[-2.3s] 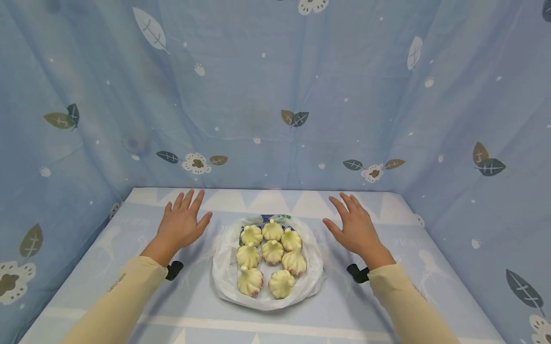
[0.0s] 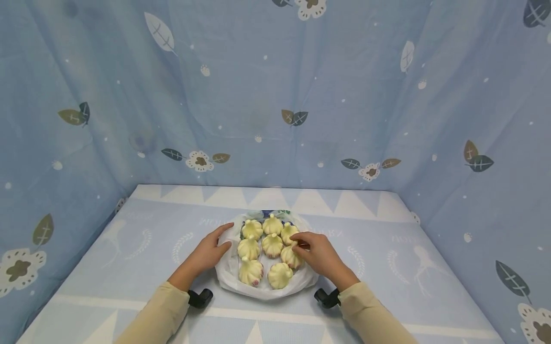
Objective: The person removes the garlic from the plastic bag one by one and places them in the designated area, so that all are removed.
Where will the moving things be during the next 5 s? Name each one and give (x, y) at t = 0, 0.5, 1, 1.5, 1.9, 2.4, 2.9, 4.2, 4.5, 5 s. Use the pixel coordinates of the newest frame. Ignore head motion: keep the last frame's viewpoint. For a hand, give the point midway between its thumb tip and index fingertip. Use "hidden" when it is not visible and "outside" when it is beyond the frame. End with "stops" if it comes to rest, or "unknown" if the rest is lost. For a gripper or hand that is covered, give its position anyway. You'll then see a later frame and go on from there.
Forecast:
garlic bulb: (291, 256) (292, 251) (300, 237) (316, 224) (329, 220) (344, 219) (358, 218) (390, 223) (396, 225) (398, 228)
right hand: (289, 245) (291, 241) (303, 228) (319, 216) (332, 212) (347, 212) (362, 210) (398, 214) (404, 217) (405, 222)

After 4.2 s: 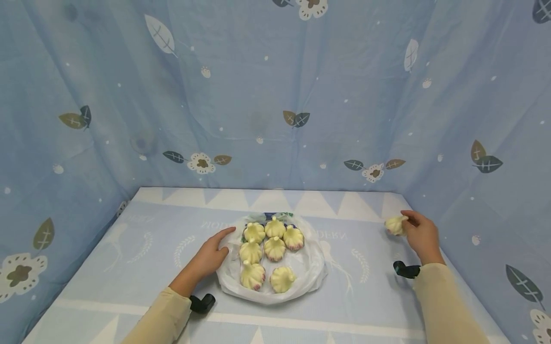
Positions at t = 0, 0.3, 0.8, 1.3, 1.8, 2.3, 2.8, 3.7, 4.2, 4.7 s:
garlic bulb: (395, 226) (401, 228) (404, 231) (405, 233) (406, 234) (408, 235) stops
right hand: (402, 216) (409, 219) (411, 224) (412, 223) (415, 222) (418, 223) (413, 221) (357, 219) (331, 234) (313, 246)

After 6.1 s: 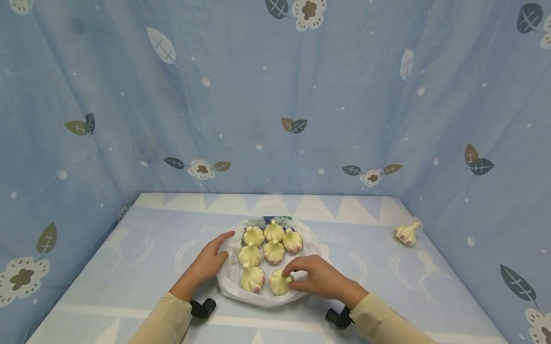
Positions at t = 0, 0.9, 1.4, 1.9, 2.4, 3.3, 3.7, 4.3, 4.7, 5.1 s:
garlic bulb: (281, 282) (281, 277) (290, 265) (304, 253) (320, 243) (355, 235) (370, 235) (386, 237) (397, 238) (404, 238)
right hand: (282, 283) (279, 271) (289, 259) (304, 247) (322, 238) (357, 227) (372, 227) (390, 228) (400, 228) (407, 230)

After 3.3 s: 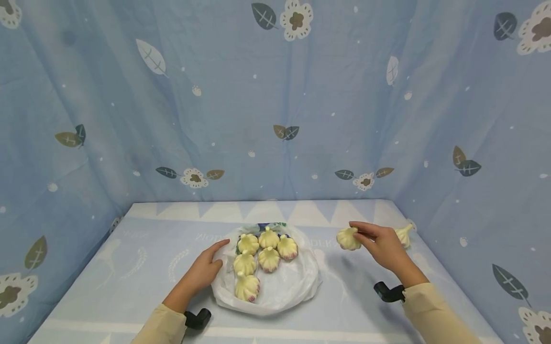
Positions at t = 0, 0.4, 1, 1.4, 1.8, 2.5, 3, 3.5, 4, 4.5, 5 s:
garlic bulb: (349, 239) (364, 238) (380, 240) (391, 240) (398, 240) (401, 245) (399, 250) (400, 250) stops
right hand: (350, 231) (366, 230) (383, 230) (393, 230) (401, 232) (405, 235) (402, 239) (404, 241) (405, 245) (397, 242) (374, 234)

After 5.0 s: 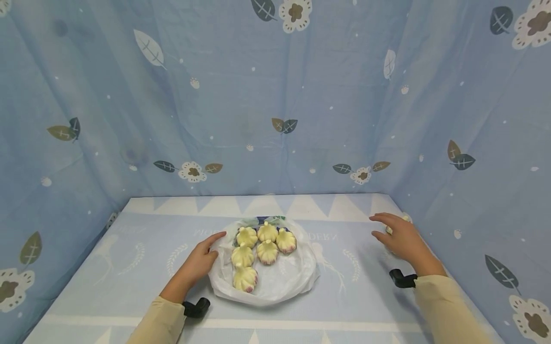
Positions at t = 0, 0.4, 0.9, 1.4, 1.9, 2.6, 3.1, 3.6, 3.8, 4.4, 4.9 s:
right hand: (371, 227) (355, 225) (334, 223) (317, 220) (304, 218) (283, 223) (275, 229) stops

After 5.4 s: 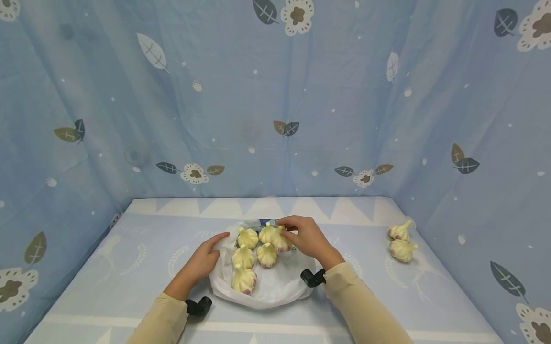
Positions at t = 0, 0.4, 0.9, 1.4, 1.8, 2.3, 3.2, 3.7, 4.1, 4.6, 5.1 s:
garlic bulb: (281, 240) (285, 234) (297, 224) (314, 221) (331, 220) (349, 222) (370, 225) (375, 229) (378, 232) stops
right hand: (276, 229) (281, 223) (294, 213) (312, 209) (330, 210) (348, 212) (371, 215) (377, 219) (380, 221) stops

